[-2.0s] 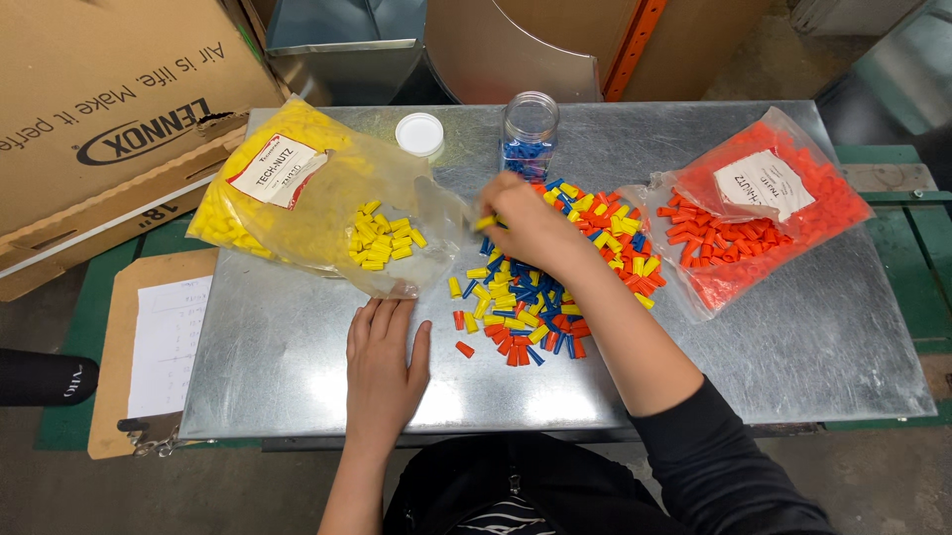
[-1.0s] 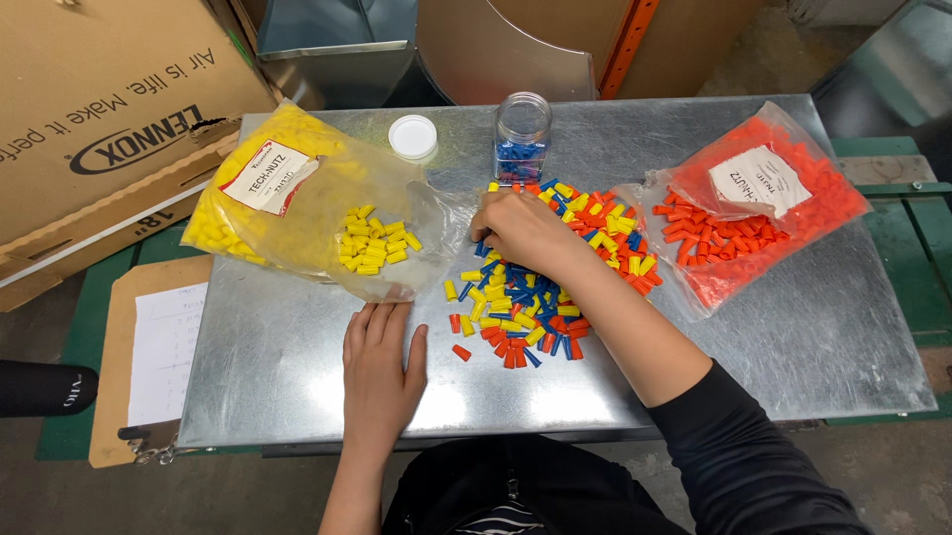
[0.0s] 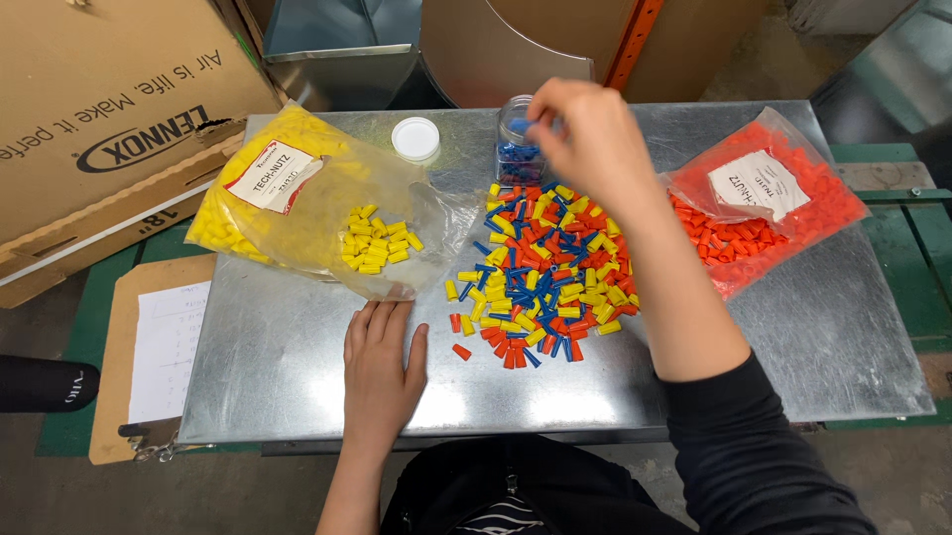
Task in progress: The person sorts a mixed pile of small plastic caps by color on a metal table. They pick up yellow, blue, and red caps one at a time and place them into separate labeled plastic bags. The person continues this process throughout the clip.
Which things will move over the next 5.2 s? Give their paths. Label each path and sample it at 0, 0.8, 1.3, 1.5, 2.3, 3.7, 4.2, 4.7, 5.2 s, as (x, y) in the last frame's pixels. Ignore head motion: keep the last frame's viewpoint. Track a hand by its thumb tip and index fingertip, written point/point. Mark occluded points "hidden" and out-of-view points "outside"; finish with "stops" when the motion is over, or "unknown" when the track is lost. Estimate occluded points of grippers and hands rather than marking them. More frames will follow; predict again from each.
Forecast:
right hand: (526, 143)/(526, 133) (482, 241)/(476, 241) (538, 120)/(532, 110) (580, 129)/(567, 122) (585, 169)/(580, 166) (551, 102)/(550, 98) (532, 185)/(526, 185) (529, 219)/(521, 214) (527, 216)/(521, 212)

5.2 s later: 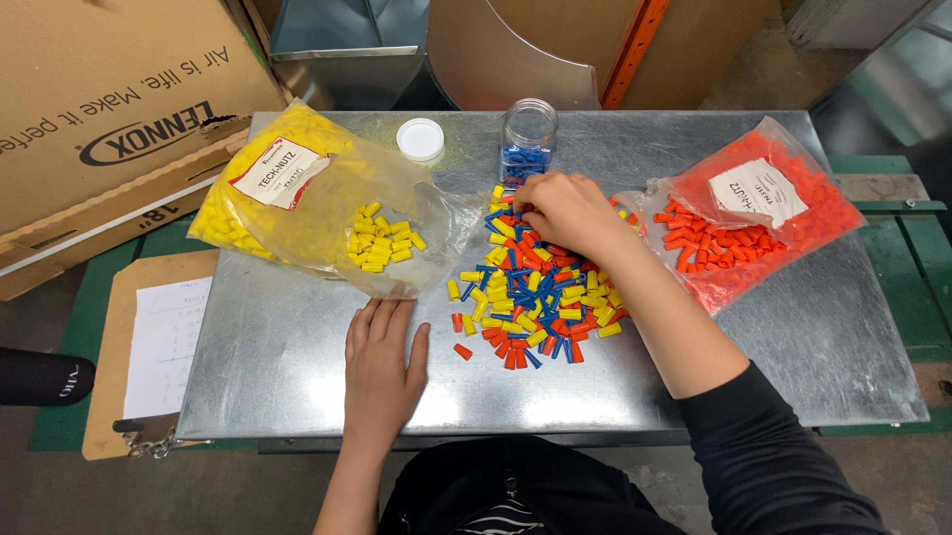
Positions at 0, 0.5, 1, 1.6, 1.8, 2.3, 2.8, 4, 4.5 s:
right hand: (529, 218)/(524, 213) (539, 118)/(532, 110) (530, 191)/(544, 193) (671, 244)/(674, 229) (743, 246)/(739, 239) (558, 221)/(547, 199) (633, 228)/(631, 205) (587, 209)/(578, 202) (408, 225)/(382, 208)

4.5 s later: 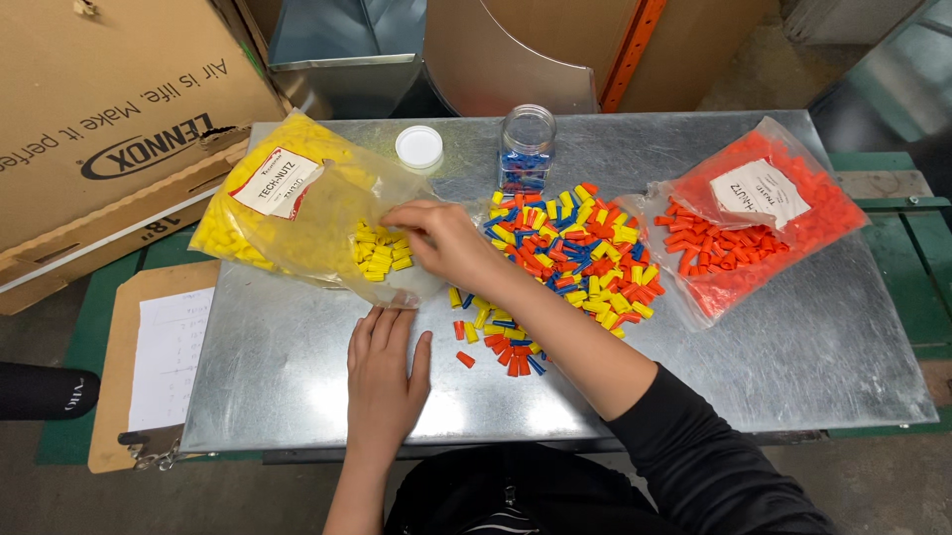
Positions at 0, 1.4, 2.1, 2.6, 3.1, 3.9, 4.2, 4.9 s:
yellow plastic cap: (613, 335) (613, 335) hidden hidden (613, 337) (548, 226) hidden hidden
right hand: (408, 236)/(381, 220) (555, 204)/(547, 208) (496, 221)/(496, 209) (470, 250)/(452, 232) (613, 352)/(606, 323) (563, 240)/(563, 219) (402, 250)/(402, 230) (556, 197)/(567, 195)

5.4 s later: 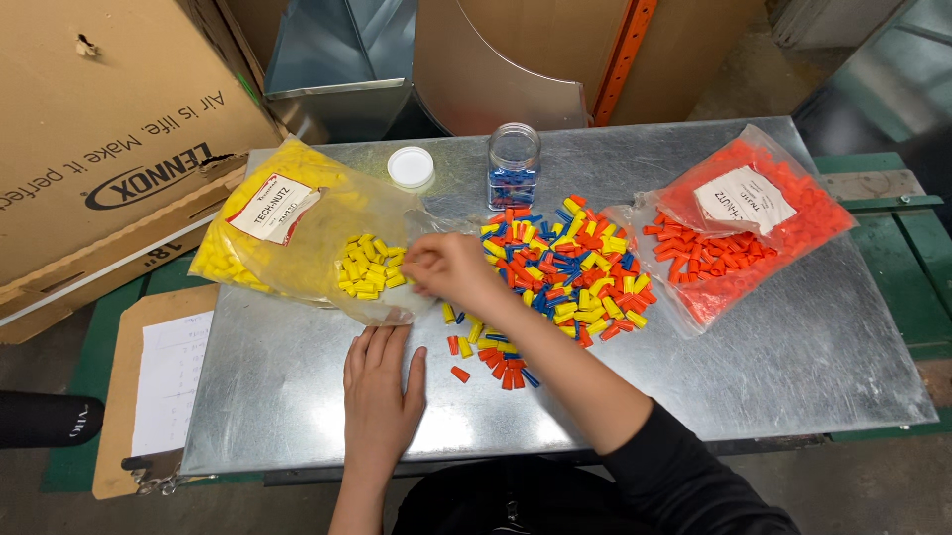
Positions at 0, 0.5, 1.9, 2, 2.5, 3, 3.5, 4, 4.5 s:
red plastic cap: (577, 201) (577, 201) (577, 201) (577, 201) (577, 201) (577, 201) (562, 205) (549, 208) hidden
right hand: (409, 271)/(404, 265) (499, 246)/(504, 252) (471, 229)/(451, 236) (499, 211)/(490, 212) (521, 221)/(523, 215) (725, 246)/(722, 238) (534, 204)/(544, 205) (531, 216)/(549, 203) (724, 229)/(728, 230)

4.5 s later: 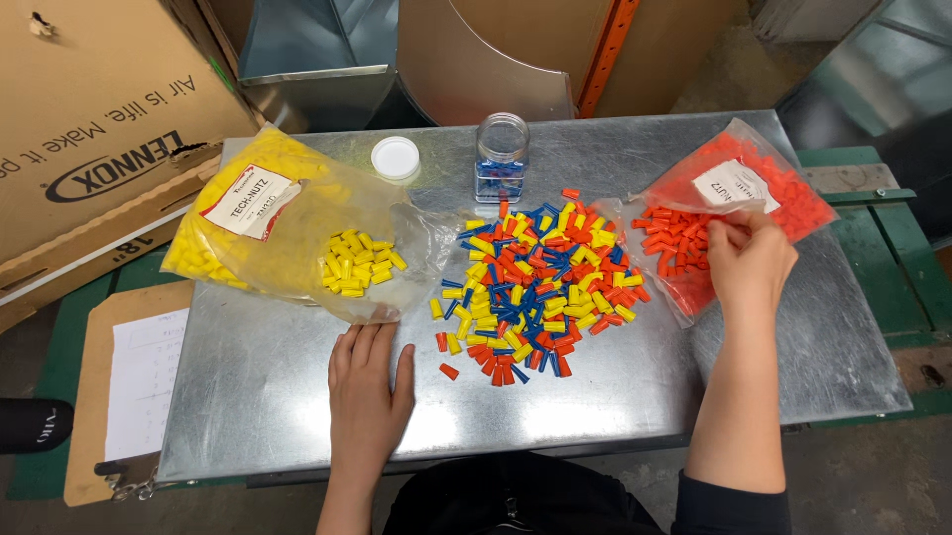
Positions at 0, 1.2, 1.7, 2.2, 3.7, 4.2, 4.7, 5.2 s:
red plastic cap: (570, 193) (607, 246) hidden hidden hidden hidden hidden hidden
right hand: (716, 221)/(720, 222) (612, 245)/(606, 216) (668, 229)/(690, 223) (580, 207)/(579, 199) (499, 215)/(512, 217) (699, 242)/(705, 251) (590, 230)/(577, 213) (608, 223)/(601, 207)

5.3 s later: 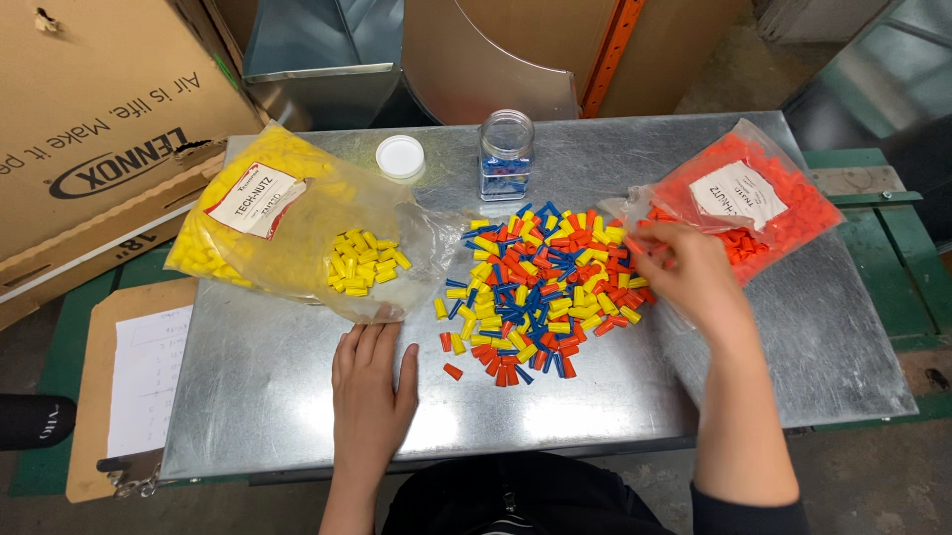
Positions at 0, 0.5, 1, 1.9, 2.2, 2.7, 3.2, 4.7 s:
yellow plastic cap: hidden hidden hidden (571, 189) (571, 189) (585, 195) (490, 229) hidden
right hand: (636, 252)/(627, 230) (693, 238)/(692, 226) (645, 228)/(615, 210) (487, 290)/(486, 268) (372, 276)/(373, 245) (600, 194)/(576, 187) (505, 237)/(501, 217) (722, 235)/(710, 233)

